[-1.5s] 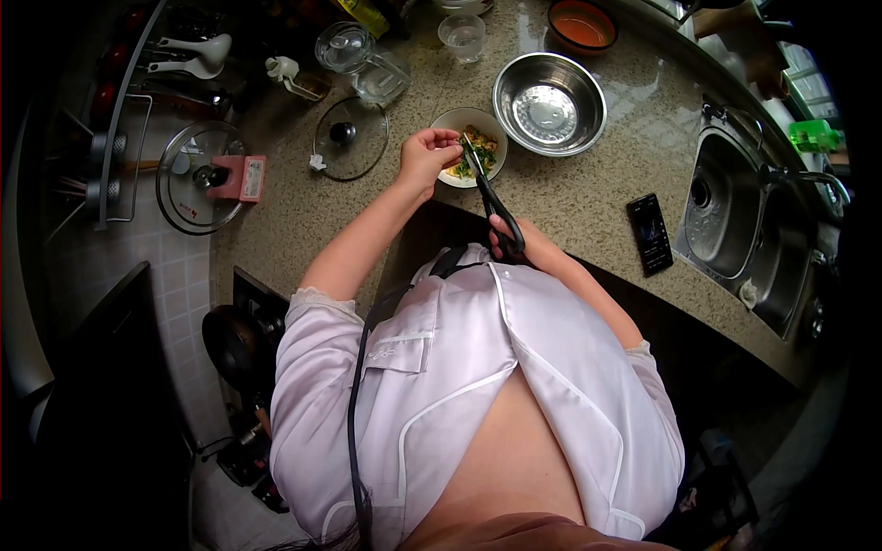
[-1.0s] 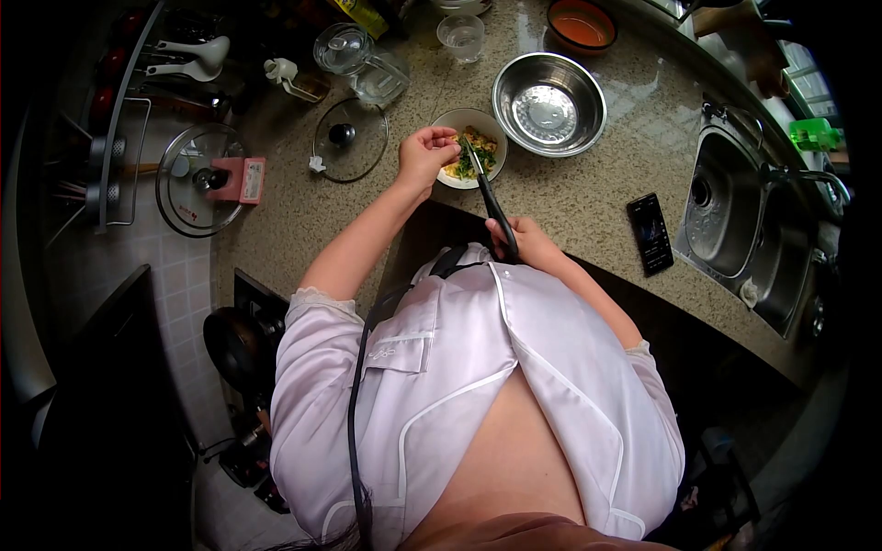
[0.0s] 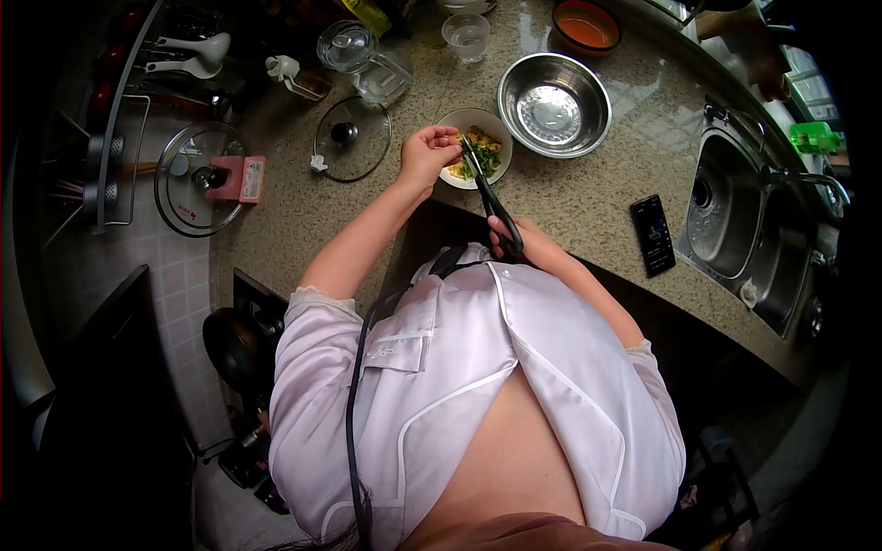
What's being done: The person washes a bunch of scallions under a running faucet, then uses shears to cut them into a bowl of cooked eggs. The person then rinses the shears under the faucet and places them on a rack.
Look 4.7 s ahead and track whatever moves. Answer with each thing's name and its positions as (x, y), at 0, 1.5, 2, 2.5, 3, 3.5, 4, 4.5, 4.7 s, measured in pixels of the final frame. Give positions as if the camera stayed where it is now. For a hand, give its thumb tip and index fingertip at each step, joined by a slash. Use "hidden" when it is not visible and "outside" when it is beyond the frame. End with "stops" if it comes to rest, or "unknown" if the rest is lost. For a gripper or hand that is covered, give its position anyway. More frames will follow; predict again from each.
black-handled kitchen shears: hidden (499, 192) (508, 194) (505, 203) (503, 193) (503, 194) (518, 198) (531, 224) (568, 248)
green scallion bunch: (462, 139) (473, 159) stops
left hand: (459, 148)/(456, 133) (474, 155)/(459, 150) (468, 149)/(461, 146) (488, 161)/(466, 161) (451, 140)/(448, 148) (467, 145)/(450, 137) (456, 153)/(459, 141) (457, 150)/(468, 135) (456, 146)/(466, 130)

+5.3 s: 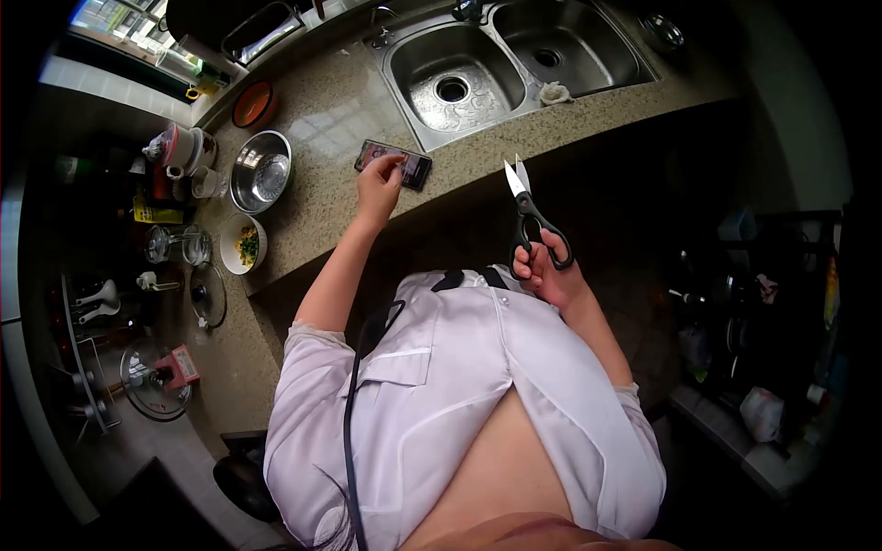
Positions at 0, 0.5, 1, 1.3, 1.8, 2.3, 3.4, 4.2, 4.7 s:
black-handled kitchen shears: (528, 211) (611, 189) (604, 80) (585, 39) (568, 15) (576, 14) (570, 14) (572, 15) (577, 20)
left hand: (398, 168)/(402, 161) (473, 60)/(476, 53) (475, 5)/outside (464, 18)/outside (510, 101)/(509, 93) (530, 127)/(531, 128) (404, 139)/(384, 134) (428, 90)/(417, 82) (467, 39)/(461, 31)
right hand: (548, 229)/(529, 260) (626, 200)/(606, 218) (620, 82)/(609, 95) (598, 40)/(592, 52) (583, 17)/(578, 27) (589, 15)/(584, 26) (584, 18)/(578, 29) (586, 18)/(582, 35) (594, 36)/(607, 32)

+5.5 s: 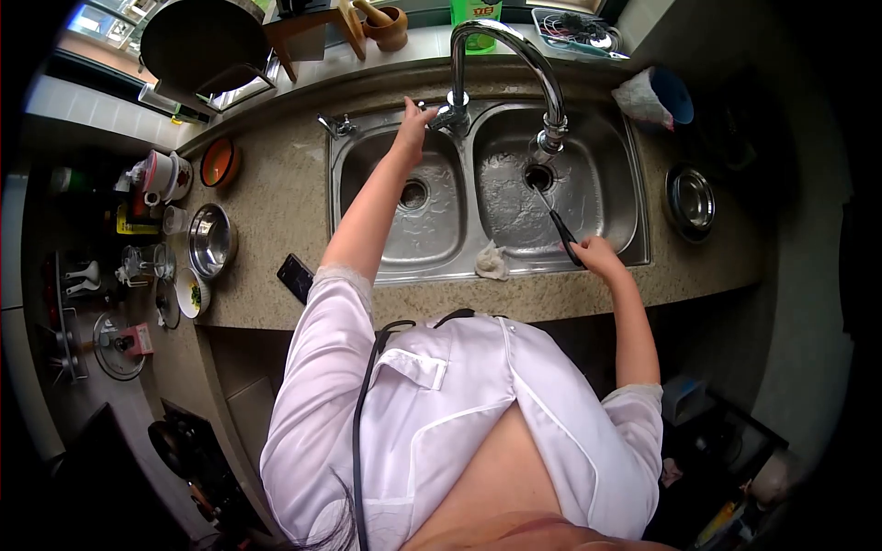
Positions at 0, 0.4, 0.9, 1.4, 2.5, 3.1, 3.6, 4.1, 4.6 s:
black-handled kitchen shears: (558, 223) (552, 237) (445, 208) (316, 89) outside outside hidden hidden hidden
left hand: (436, 107)/(407, 101) (443, 228)/(442, 219) (399, 299)/(396, 286) (304, 355)/(303, 348) (312, 365)/(311, 362) (304, 374)/(300, 369) (293, 394)/(288, 389) (278, 445)/(274, 441) (251, 442)/(251, 440)
right hand: (570, 247)/(584, 257) (569, 249)/(577, 257) (469, 198)/(474, 226) (373, 60)/(385, 85) outside outside (179, 272)/(188, 272) (197, 311)/(206, 314) (199, 300)/(201, 298)

